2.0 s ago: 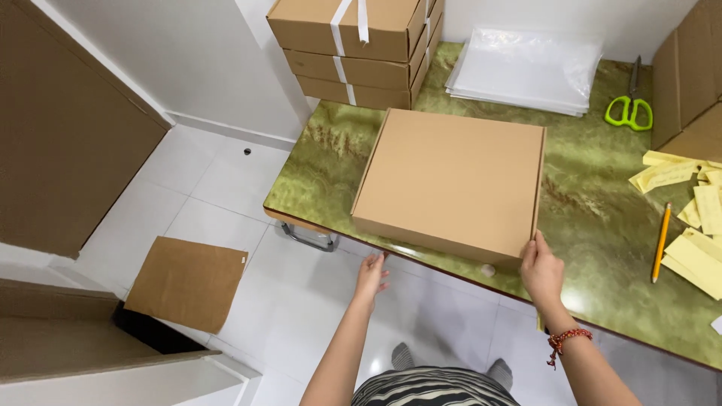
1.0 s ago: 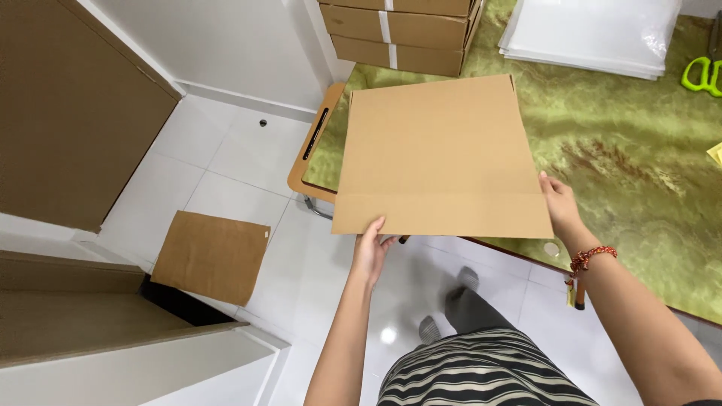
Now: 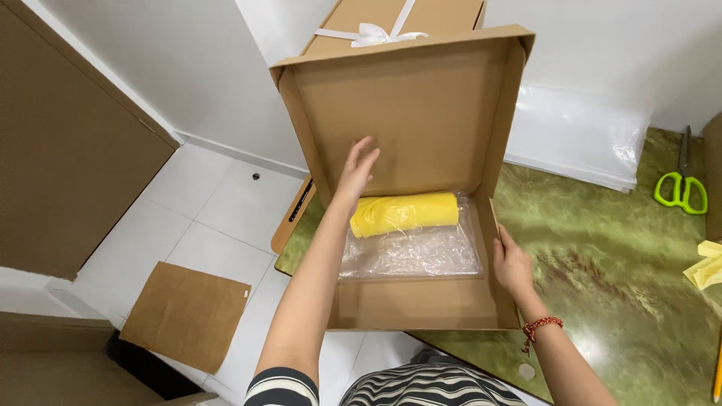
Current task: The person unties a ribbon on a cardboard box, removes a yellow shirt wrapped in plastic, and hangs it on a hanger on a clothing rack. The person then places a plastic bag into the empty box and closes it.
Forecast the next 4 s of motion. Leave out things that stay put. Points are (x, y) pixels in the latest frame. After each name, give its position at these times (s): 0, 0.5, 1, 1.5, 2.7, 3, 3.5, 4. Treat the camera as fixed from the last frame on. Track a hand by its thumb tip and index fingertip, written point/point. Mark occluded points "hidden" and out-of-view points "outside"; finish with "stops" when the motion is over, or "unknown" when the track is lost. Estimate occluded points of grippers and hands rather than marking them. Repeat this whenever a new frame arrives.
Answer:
clear plastic zip bag: (411, 240) (411, 240) (410, 236) (408, 213) (431, 326) (438, 322) (439, 327) (427, 317)
yellow polo shirt: (404, 213) (404, 213) (403, 213) (403, 214) (407, 253) stops
left hand: (379, 148)/(371, 137) (379, 266)/(359, 220) (350, 269)/(351, 224) (341, 223)/(308, 197) (366, 398)/outside (397, 392)/outside (399, 400)/outside (352, 387)/outside
right hand: (493, 241)/(496, 225) (462, 270)/(479, 250) (476, 265)/(482, 256) (496, 196)/(494, 195) (568, 382)/(534, 374) outside outside (479, 394)/outside

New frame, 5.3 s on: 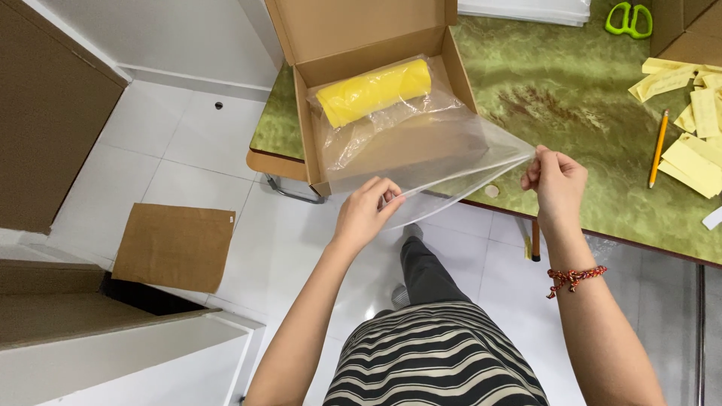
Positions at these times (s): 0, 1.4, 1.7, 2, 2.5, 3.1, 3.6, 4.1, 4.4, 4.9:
clear plastic zip bag: (406, 141) (428, 181) (435, 181) (440, 185) (432, 177) (444, 185) (382, 137) (376, 138) (381, 129) (381, 130)
yellow polo shirt: (373, 92) (368, 92) (373, 96) (366, 96) (370, 112) (391, 167) (407, 112) (469, 105) (514, 96) (536, 92)
left hand: (402, 201)/(396, 200) (295, 96)/(303, 102) (294, 112)/(302, 116) (303, 125)/(293, 128) (271, 102)/(279, 119) (267, 98)/(279, 115) (226, 144)/(234, 142) (232, 177)/(238, 162) (246, 177)/(252, 159) (247, 175)/(251, 159)
right hand: (538, 150)/(533, 169) (369, 79)/(382, 104) (372, 90)/(393, 102) (375, 91)/(374, 103) (368, 93)/(367, 116) (390, 173)/(383, 165) (392, 111)/(402, 105) (461, 104)/(477, 82) (509, 102)/(520, 64) (554, 97)/(561, 62)

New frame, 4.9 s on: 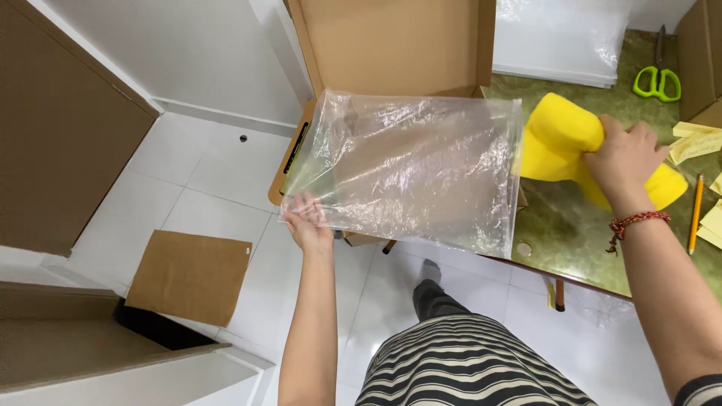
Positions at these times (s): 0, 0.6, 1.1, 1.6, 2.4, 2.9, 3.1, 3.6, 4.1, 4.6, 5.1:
yellow polo shirt: (575, 149) (566, 163) (624, 219) outside outside outside outside outside outside outside outside
left hand: (283, 215)/(287, 200) (324, 215)/(316, 207) (454, 184)/(456, 173) outside outside outside outside outside outside outside outside
right hand: (593, 154)/(599, 121) (576, 176)/(603, 139) (628, 243)/(653, 195) outside outside outside outside outside outside outside outside

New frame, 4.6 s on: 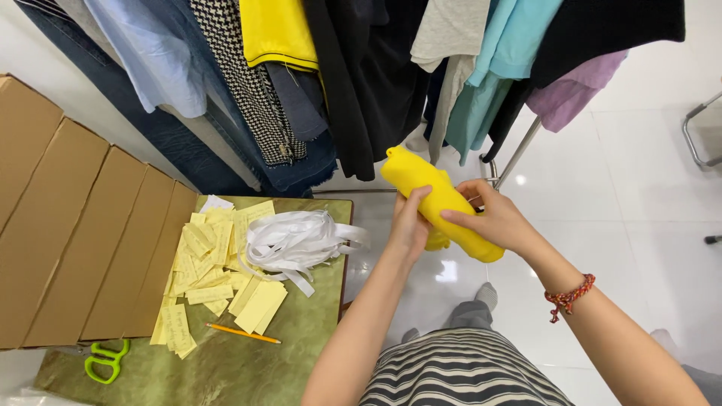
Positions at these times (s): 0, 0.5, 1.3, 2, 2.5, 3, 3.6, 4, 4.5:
yellow polo shirt: (440, 205) (435, 202) (449, 247) (453, 183) (446, 126) (427, 86) (447, 91) (463, 127) (488, 215)
silver wire hanger: hidden hidden hidden hidden outside outside outside outside (552, 61)
left hand: (430, 183)/(419, 177) (434, 184)/(422, 181) (420, 185)/(438, 195) (423, 109)/(434, 108) (439, 25)/(434, 40) outside outside (471, 25)/(472, 39) (525, 114)/(525, 121)
right hand: (442, 216)/(458, 193) (432, 227)/(436, 206) (479, 178)/(470, 184) (468, 149)/(474, 97) outside outside outside (541, 52)/outside (556, 182)/(549, 159)

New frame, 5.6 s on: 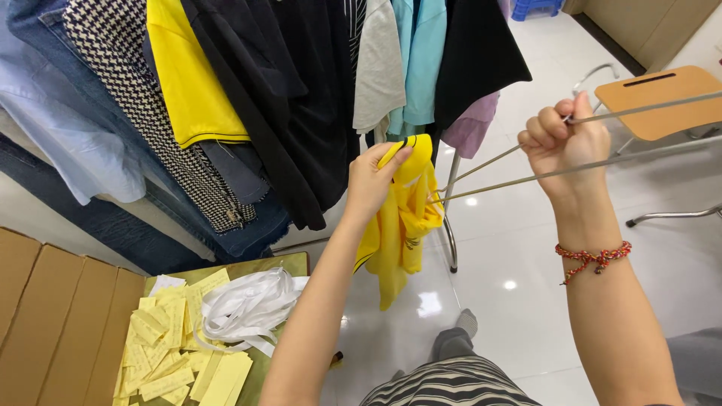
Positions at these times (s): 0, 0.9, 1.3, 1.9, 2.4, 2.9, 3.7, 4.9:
yellow polo shirt: (400, 220) (431, 227) (453, 210) (468, 239) (457, 226) (463, 216) (473, 245) (427, 235)
silver wire hanger: (581, 141) (467, 164) (461, 148) (480, 163) (496, 185) (502, 199) (476, 182) (418, 177)
left hand: (410, 148)/(397, 167) (369, 168)/(365, 163) (397, 176)/(372, 159) (380, 166)/(372, 166) (372, 145)/(373, 140) (367, 137)/(371, 135) (389, 184)/(390, 175) (339, 176)/(350, 169)
right hand: (580, 89)/(566, 113) (502, 129)/(495, 151) (508, 130)/(499, 148) (510, 158)/(502, 162) (534, 192)/(530, 186) (528, 210)/(532, 197) (480, 168)/(486, 172) (512, 187)/(508, 218)

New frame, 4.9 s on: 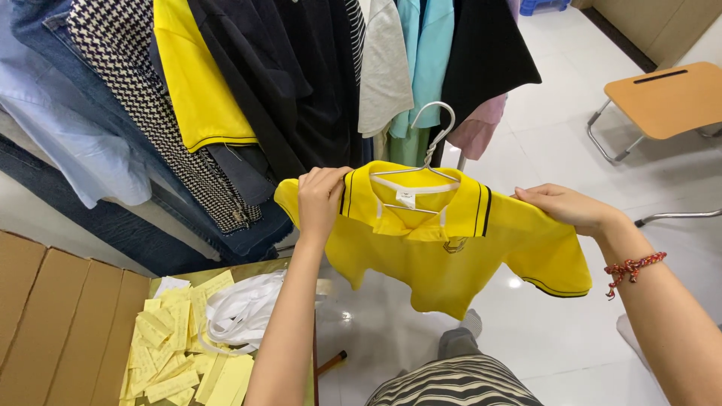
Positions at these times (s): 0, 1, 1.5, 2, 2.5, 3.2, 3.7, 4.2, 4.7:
yellow polo shirt: (429, 239) (407, 230) (419, 234) (429, 260) (384, 179) (370, 28) (364, 33) (344, 70) hidden
silver wire hanger: (420, 180) (411, 176) (405, 181) (371, 137) (361, 13) outside outside hidden hidden
left hand: (340, 179)/(351, 173) (334, 178)/(345, 171) (327, 175)/(340, 168) (317, 138)/(318, 122) (316, 133)/(322, 116) (346, 52)/(345, 24) (341, 89)/(340, 68) (310, 225)/(310, 207) outside
right hand: (515, 191)/(511, 222) (522, 191)/(526, 197) (524, 234)/(522, 240) (472, 242)/(455, 232) (394, 135)/(384, 118) outside outside (338, 158)/(329, 140) outside

